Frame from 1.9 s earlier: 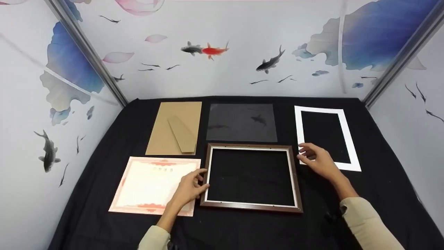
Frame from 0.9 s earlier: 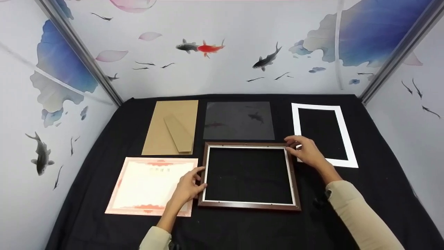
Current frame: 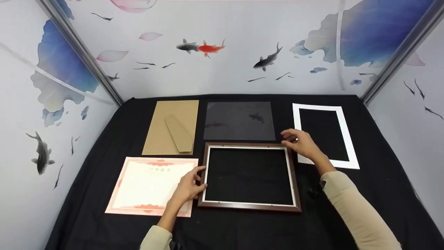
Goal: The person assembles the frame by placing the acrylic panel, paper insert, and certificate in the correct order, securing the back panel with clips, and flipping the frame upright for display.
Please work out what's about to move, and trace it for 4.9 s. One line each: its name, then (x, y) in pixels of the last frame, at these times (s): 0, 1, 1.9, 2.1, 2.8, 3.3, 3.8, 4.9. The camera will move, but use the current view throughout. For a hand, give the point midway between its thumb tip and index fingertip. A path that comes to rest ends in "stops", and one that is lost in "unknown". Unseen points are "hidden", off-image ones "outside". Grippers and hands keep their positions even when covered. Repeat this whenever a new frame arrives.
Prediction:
right hand: (285, 140) (281, 139) (280, 138) (278, 138) (277, 138) stops

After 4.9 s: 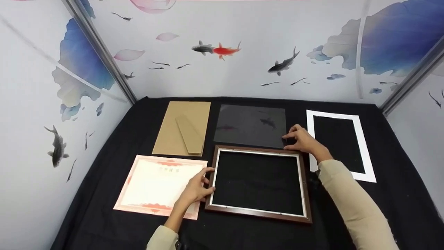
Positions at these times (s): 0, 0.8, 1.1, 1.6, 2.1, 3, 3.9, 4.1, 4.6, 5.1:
clear acrylic panel: (250, 126) (250, 120) (248, 111) (247, 109) (248, 115) (248, 109) (299, 111) (305, 116) (292, 135) (278, 136)
left hand: (218, 180) (217, 179) (218, 179) (218, 180) (217, 179) (217, 179) (216, 174) (218, 160) (235, 134) (233, 147)
right hand: (286, 143) (288, 132) (287, 119) (288, 116) (284, 118) (284, 115) (344, 101) (356, 111) (353, 124) (338, 125)

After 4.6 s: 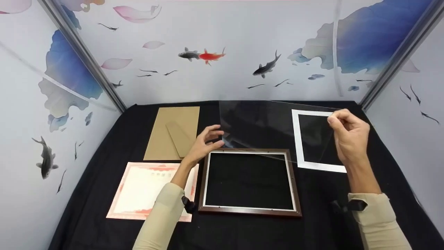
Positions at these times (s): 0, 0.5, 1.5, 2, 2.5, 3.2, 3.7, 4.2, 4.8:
clear acrylic panel: (276, 132) (265, 134) (247, 154) (249, 160) (247, 161) (248, 179) stops
left hand: (224, 135) (222, 147) (211, 168) (212, 170) (211, 171) (212, 188) (212, 188) (211, 185) (210, 180)
right hand: (331, 119) (318, 120) (292, 167) (294, 173) (293, 178) (295, 195) (295, 193) (295, 193) (291, 189)

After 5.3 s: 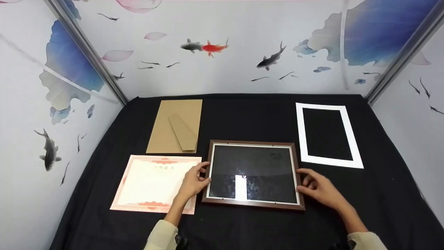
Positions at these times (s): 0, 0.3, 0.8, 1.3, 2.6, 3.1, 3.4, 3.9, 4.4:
white paper mat insert: (328, 134) (328, 134) (328, 134) (328, 134) (301, 130) (276, 142) (265, 149) (255, 156) (256, 151)
left hand: (213, 172) (213, 171) (212, 170) (213, 170) (213, 170) (215, 146) (219, 131) (219, 134) (215, 140)
right hand: (300, 179) (318, 165) (327, 161) (326, 160) (307, 166) (288, 178) (280, 187) (275, 194) (284, 186)

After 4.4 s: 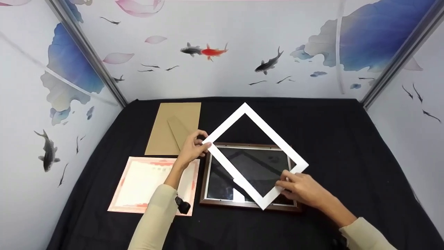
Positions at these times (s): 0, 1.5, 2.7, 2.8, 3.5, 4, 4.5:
white paper mat insert: (254, 153) (250, 146) (249, 175) stops
left hand: (213, 142) (209, 162) (211, 187) (211, 187) (212, 183) stops
right hand: (281, 188) (292, 166) (294, 186) stops

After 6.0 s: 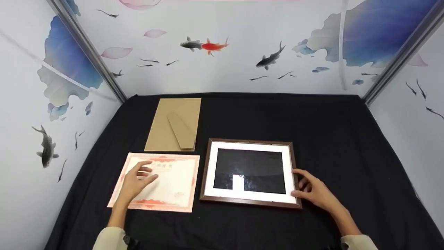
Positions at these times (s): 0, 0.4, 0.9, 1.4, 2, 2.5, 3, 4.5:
red-bordered certificate: (155, 181) (155, 181) (155, 181) (156, 181) (156, 181) (151, 174) (171, 151) (259, 156)
left hand: (159, 170) (137, 176) (129, 183) (129, 185) (124, 180) (116, 177) (136, 158) (217, 155)
right hand: (294, 183) (295, 182) (295, 182) (295, 182) (295, 182) (295, 181) (295, 182) (306, 151)

